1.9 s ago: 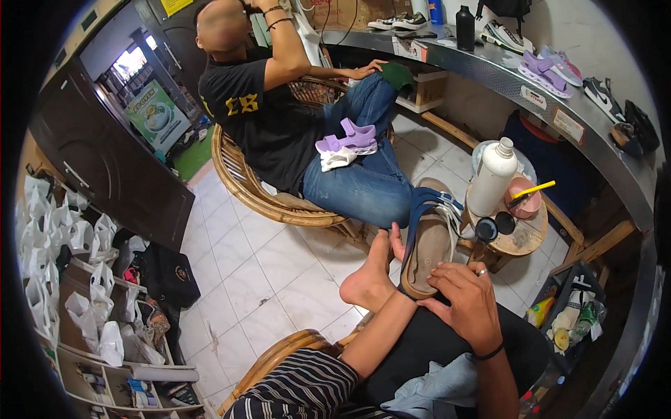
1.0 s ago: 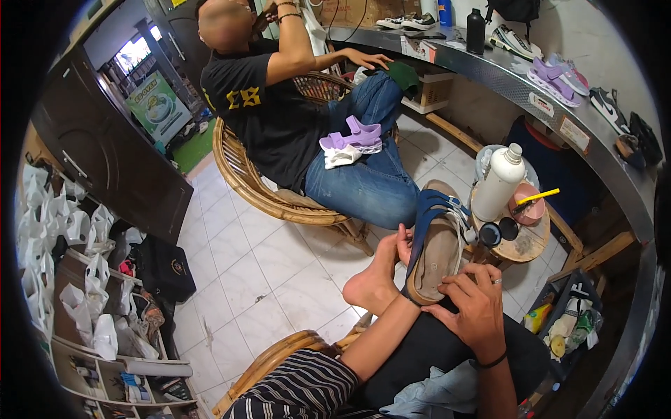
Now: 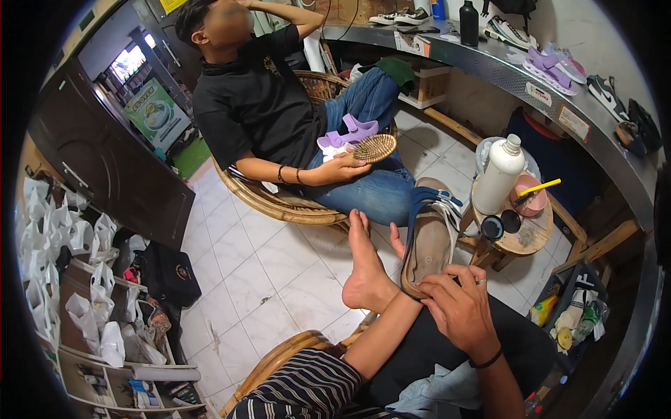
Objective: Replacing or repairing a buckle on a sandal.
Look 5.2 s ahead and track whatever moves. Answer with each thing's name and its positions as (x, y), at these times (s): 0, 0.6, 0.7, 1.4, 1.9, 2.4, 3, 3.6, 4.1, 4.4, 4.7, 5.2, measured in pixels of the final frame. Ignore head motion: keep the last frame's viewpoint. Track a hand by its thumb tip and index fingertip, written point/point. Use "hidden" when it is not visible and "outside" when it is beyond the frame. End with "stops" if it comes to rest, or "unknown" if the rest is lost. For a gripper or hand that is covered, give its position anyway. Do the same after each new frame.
right hand: (427, 305)/(426, 288) (418, 309)/(418, 289) (420, 310)/(424, 285) (417, 305)/(424, 274) (420, 306)/(428, 291) (416, 307)/(429, 294) (418, 305)/(423, 288) (420, 306)/(429, 289) (427, 305)/(434, 291) (428, 307)/(433, 291) (427, 304)/(432, 280) (427, 298)/(429, 286)

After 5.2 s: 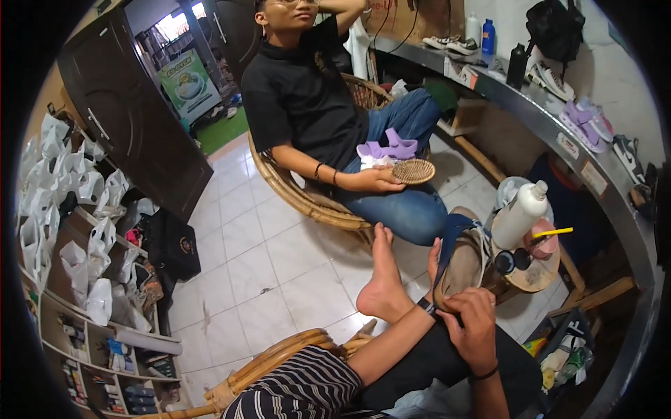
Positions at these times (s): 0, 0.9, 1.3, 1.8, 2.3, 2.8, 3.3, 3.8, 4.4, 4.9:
left hand: (433, 238)/(461, 234) (430, 237)/(469, 236) (424, 239)/(460, 237) (434, 243)/(454, 249) (430, 247)/(463, 244) (436, 244)/(469, 245) (433, 244)/(469, 244) (425, 245)/(464, 241) (421, 242)/(451, 239) (429, 243)/(464, 237)
right hand: (443, 314)/(448, 303) (443, 323)/(453, 309) (433, 328)/(441, 315) (440, 326)/(446, 312) (438, 326)/(444, 316) (438, 326)/(442, 312) (432, 327)/(440, 311) (439, 324)/(448, 314) (431, 321)/(435, 308) (442, 320)/(456, 307)

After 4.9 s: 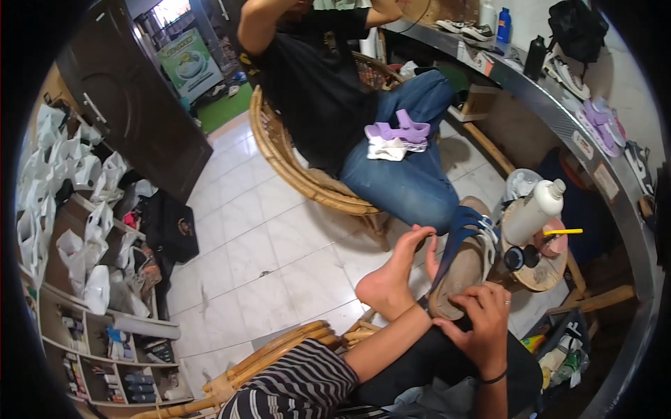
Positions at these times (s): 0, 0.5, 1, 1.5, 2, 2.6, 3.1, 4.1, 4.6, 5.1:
blue and white buckle sandal: (462, 259) (442, 260) (450, 261) (458, 262) (453, 263) (454, 261) (449, 263) stops
left hand: (422, 239)/(458, 233) (409, 238)/(447, 237) (411, 240)/(442, 237) (416, 242)/(450, 239) (420, 238)/(458, 239) (421, 238)/(461, 240) (415, 240)/(451, 240) (403, 234)/(447, 224) stops
right hand: (436, 321)/(450, 308) (420, 327)/(434, 319) (423, 326)/(435, 316) (430, 326)/(440, 314) (425, 325)/(440, 316) (426, 322)/(438, 310) (423, 327)/(433, 319) (411, 345)/(424, 322) (436, 333)/(456, 306) (451, 332)/(467, 329)

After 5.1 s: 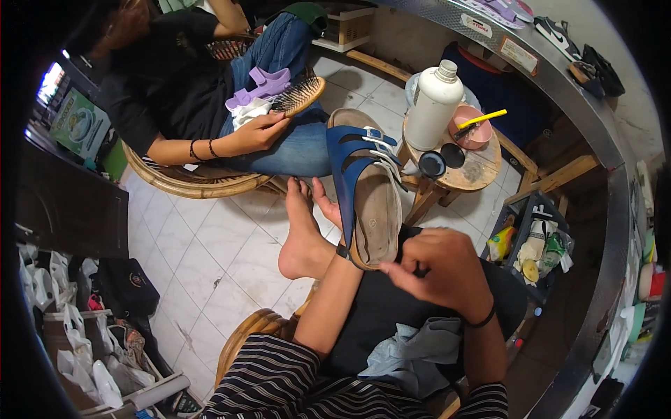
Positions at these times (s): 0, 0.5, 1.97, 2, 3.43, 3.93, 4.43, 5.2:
blue and white buckle sandal: (366, 189) (373, 190) (375, 188) (375, 188) (402, 187) (378, 185) (382, 185) (371, 193)
left hand: (310, 180)/(353, 146) (320, 183)/(362, 158) (322, 181)/(369, 158) (322, 181)/(368, 158) (336, 179)/(386, 156) (336, 175)/(377, 150) (329, 178)/(374, 151) (326, 183)/(375, 164)
right hand: (391, 273)/(411, 263) (384, 291)/(395, 232) (379, 274)/(390, 263) (380, 273)/(390, 263) unknown

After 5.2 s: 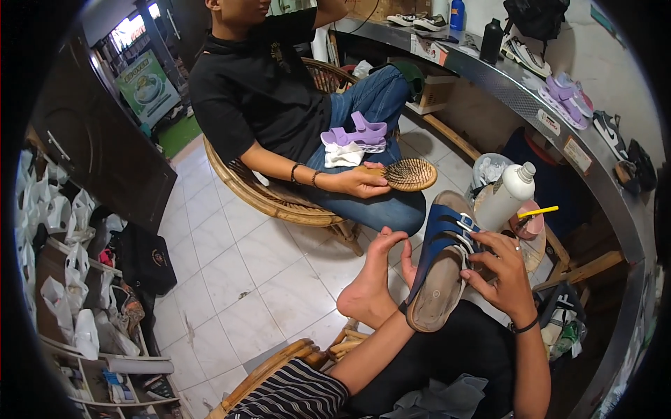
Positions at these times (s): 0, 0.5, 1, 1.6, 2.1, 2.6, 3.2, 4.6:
blue and white buckle sandal: (441, 261) (436, 260) (443, 264) (450, 261) (427, 254) (436, 255) (444, 259) (446, 260)
left hand: (405, 241)/(451, 236) (402, 240)/(445, 237) (398, 243)/(455, 234) (405, 242)/(466, 241) (393, 238)/(423, 243) (394, 234)/(444, 236) (399, 237)/(451, 234) (407, 236)/(465, 230)
right hand: (465, 277)/(475, 260) (465, 285)/(467, 269) (460, 290)/(470, 269) (470, 292)/(475, 265) (463, 287)/(456, 257) (509, 257)/(507, 263) (517, 250)/(518, 246) (531, 263)/(529, 247)

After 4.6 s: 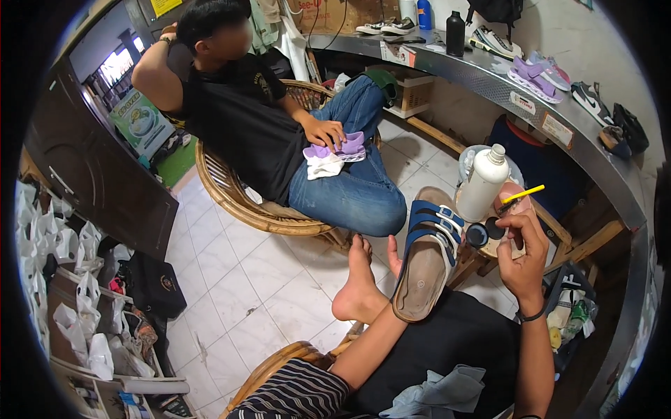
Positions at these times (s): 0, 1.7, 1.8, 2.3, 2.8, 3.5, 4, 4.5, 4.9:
blue and white buckle sandal: (429, 253) (426, 252) (426, 253) (427, 255) (415, 249) (416, 270) (360, 334) (276, 312) (275, 309)
light blue cloth: (440, 394) (440, 394) (440, 394) (440, 394) (440, 394) (440, 394) (440, 394) (408, 416) outside

